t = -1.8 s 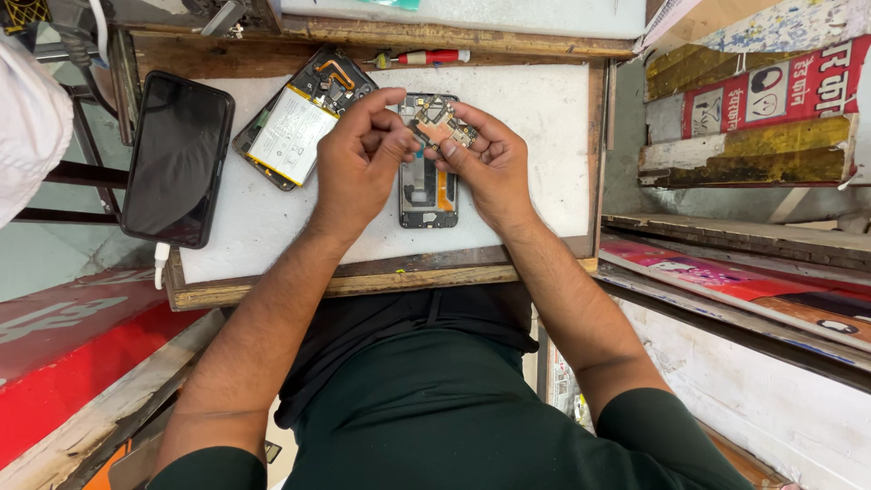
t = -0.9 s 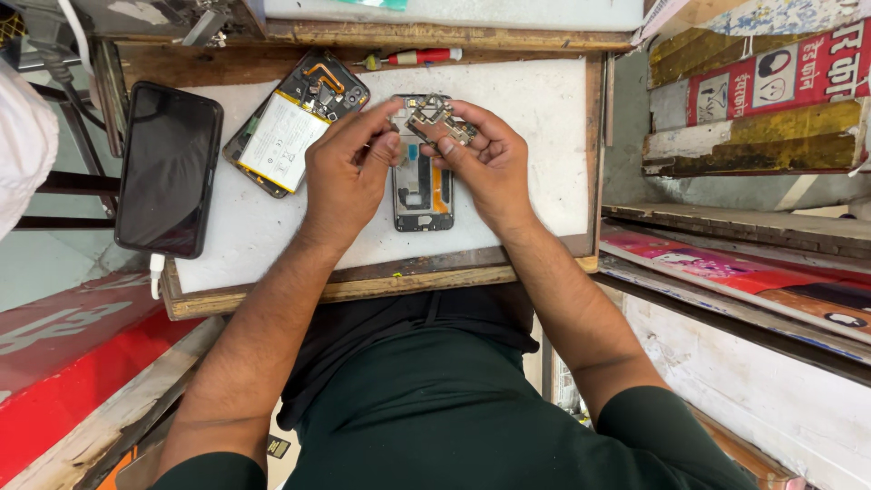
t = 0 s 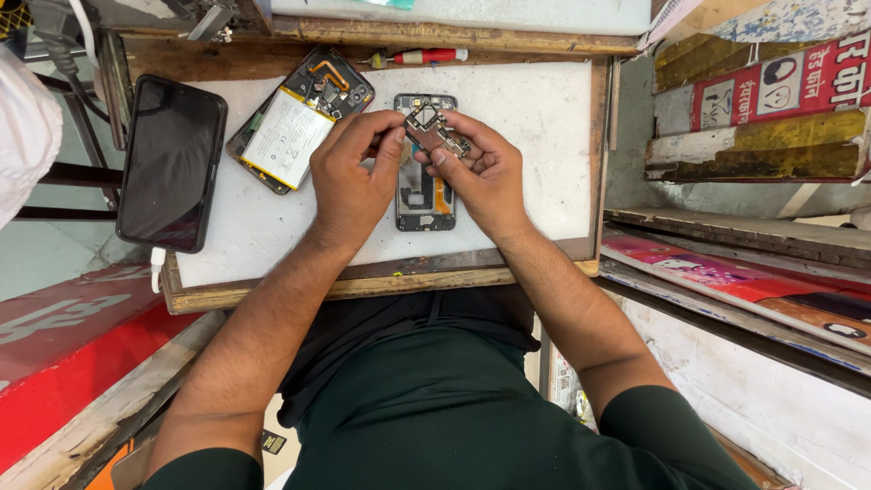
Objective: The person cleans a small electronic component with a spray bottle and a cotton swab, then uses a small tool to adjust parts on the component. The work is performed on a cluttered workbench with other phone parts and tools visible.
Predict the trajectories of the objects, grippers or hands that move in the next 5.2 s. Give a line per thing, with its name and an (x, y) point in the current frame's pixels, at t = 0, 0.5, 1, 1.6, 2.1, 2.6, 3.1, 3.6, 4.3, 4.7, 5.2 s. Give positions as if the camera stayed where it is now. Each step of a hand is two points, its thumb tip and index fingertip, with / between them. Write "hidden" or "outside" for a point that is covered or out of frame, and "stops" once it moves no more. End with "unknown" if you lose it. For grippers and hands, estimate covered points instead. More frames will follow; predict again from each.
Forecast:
small phone circuit board: (435, 131) (440, 128) (439, 129) (440, 128) (441, 129) (441, 132) (441, 136) (429, 131) (452, 107) (443, 90) (429, 107)
right hand: (439, 153)/(442, 113) (441, 149)/(445, 109) (440, 148)/(442, 109) (443, 145)/(445, 103) (445, 148)/(446, 108) (447, 151)/(446, 111) (445, 156)/(446, 113) (460, 137)/(435, 111) (457, 119)/(452, 69) (446, 83)/(435, 62) (427, 103)/(436, 88)

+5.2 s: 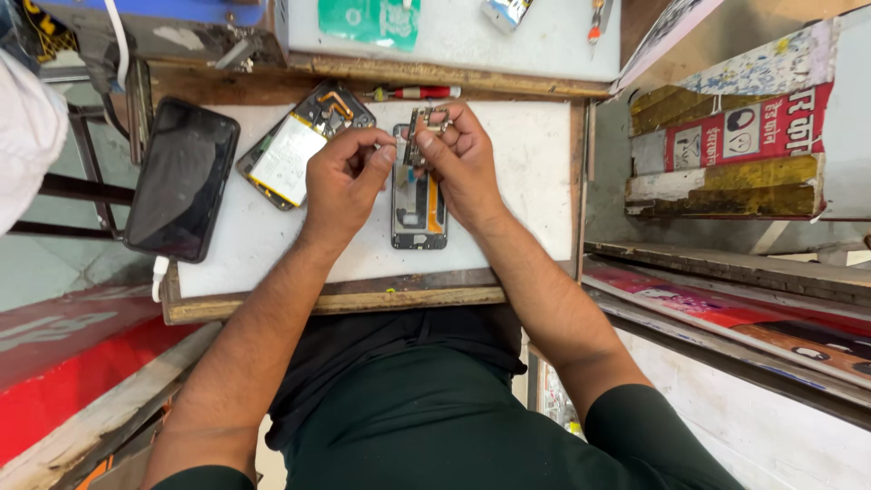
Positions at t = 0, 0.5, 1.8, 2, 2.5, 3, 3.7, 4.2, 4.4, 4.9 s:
small phone circuit board: (425, 136) (425, 137) (420, 149) (419, 150) (420, 150) (431, 136) (414, 153) (413, 155) (412, 155) (424, 140)
small thin metal blade: (386, 146) (371, 129) hidden hidden (394, 150) stops
left hand: (393, 153)/(394, 146) (390, 154)/(382, 128) (391, 152)/(391, 146) (393, 153)/(392, 147) (395, 155)/(393, 151) (395, 155)/(396, 139) stops
right hand: (424, 132)/(431, 120) (425, 138)/(436, 124) (414, 154)/(428, 145) (414, 155)/(426, 148) (413, 155)/(426, 148) (430, 137)/(438, 118) (419, 145)/(419, 111) (419, 143)/(411, 125) (420, 142)/(412, 126) (424, 142)/(436, 122)

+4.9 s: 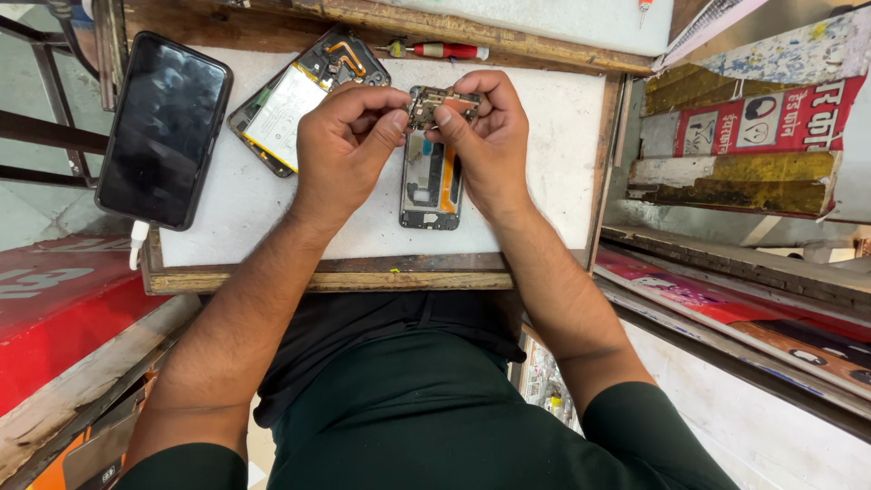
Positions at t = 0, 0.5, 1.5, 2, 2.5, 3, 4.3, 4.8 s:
small phone circuit board: (442, 108) (447, 116) (445, 113) (448, 115) (447, 119) (431, 127) (439, 126) (440, 116)
small thin metal blade: (407, 112) (409, 110) (412, 116) (411, 114) (409, 114) hidden (399, 118) (382, 90)
left hand: (403, 117)/(406, 102) (405, 117)/(405, 105) (409, 122)/(413, 108) (410, 120)/(408, 111) (407, 116)/(403, 110) (397, 114)/(392, 105) (402, 122)/(402, 114) (392, 108)/(391, 90)
right hand: (443, 109)/(458, 88) (433, 121)/(453, 101) (438, 117)/(451, 91) (437, 121)/(448, 97) (430, 126)/(443, 99) (420, 136)/(427, 103) (432, 131)/(432, 108) (438, 121)/(439, 93)

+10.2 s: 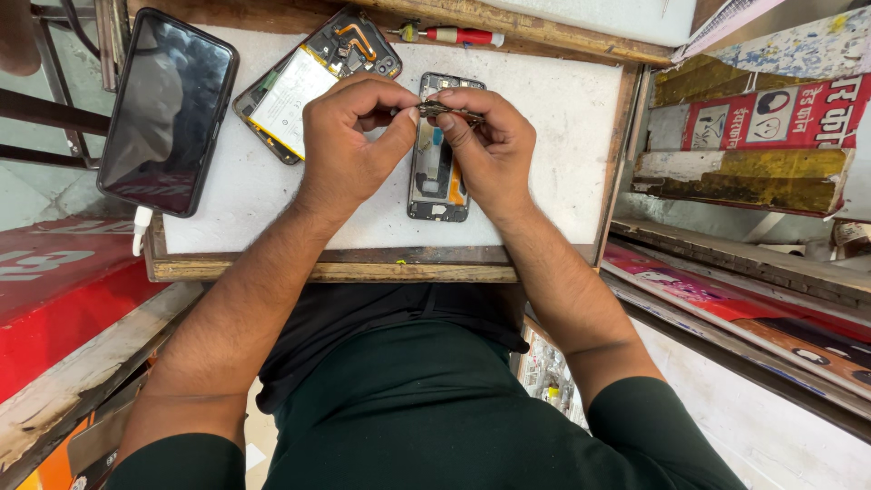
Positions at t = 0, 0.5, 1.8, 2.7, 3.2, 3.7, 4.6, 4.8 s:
small phone circuit board: (449, 112) (446, 108) (454, 94) (449, 106) (464, 85) (459, 99) (450, 109) (451, 110)
small thin metal blade: (406, 109) (417, 96) (420, 97) (415, 98) (419, 94) (420, 101) (414, 98) (414, 97)
left hand: (412, 112)/(415, 103) (413, 103)/(416, 95) (411, 105)/(416, 83) (412, 104)/(412, 86) (413, 102)/(416, 91) (420, 109)/(420, 98) (409, 100)/(414, 89) (409, 97)/(415, 86)
right hand: (443, 120)/(446, 98) (438, 116)/(441, 81) (473, 89)/(477, 57) (446, 111)/(455, 91) (465, 90)/(473, 54) (450, 106)/(459, 80) (435, 117)/(432, 100) (435, 117)/(432, 99)

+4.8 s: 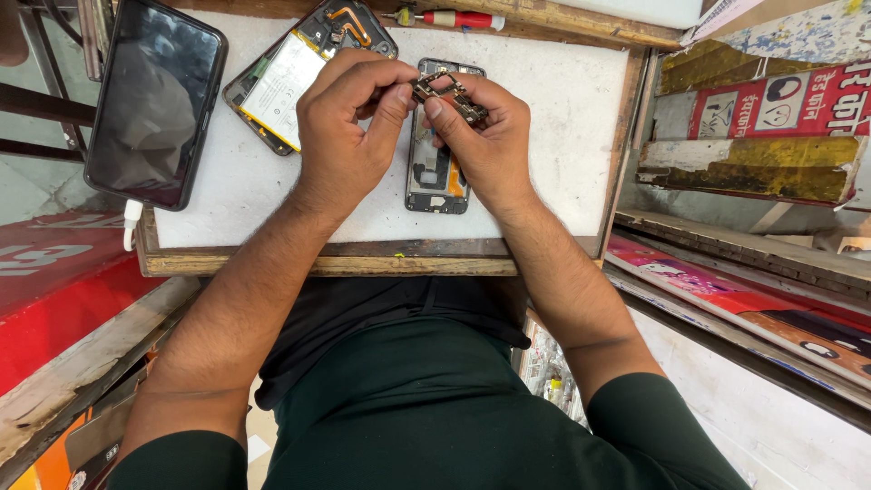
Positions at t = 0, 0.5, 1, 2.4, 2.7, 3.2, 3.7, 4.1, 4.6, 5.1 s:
small phone circuit board: (449, 98) (446, 98) (445, 104) (453, 110) (452, 109) (451, 115) (461, 100) stops
small thin metal blade: (410, 84) hidden hidden (418, 106) (416, 102) (416, 111) (411, 89) (416, 89) (415, 88) hidden
left hand: (405, 84)/(411, 72) (406, 84)/(409, 76) (404, 87)/(409, 85) (411, 105)/(413, 96) (410, 102)/(406, 97) (412, 109)/(405, 109) (410, 89)/(413, 80) stops
right hand: (433, 106)/(430, 87) (431, 106)/(428, 88) (425, 112)/(424, 96) (430, 117)/(432, 104) (429, 114)/(431, 102) (429, 118)/(429, 105) (444, 109)/(448, 93) (439, 108)/(441, 92) stops

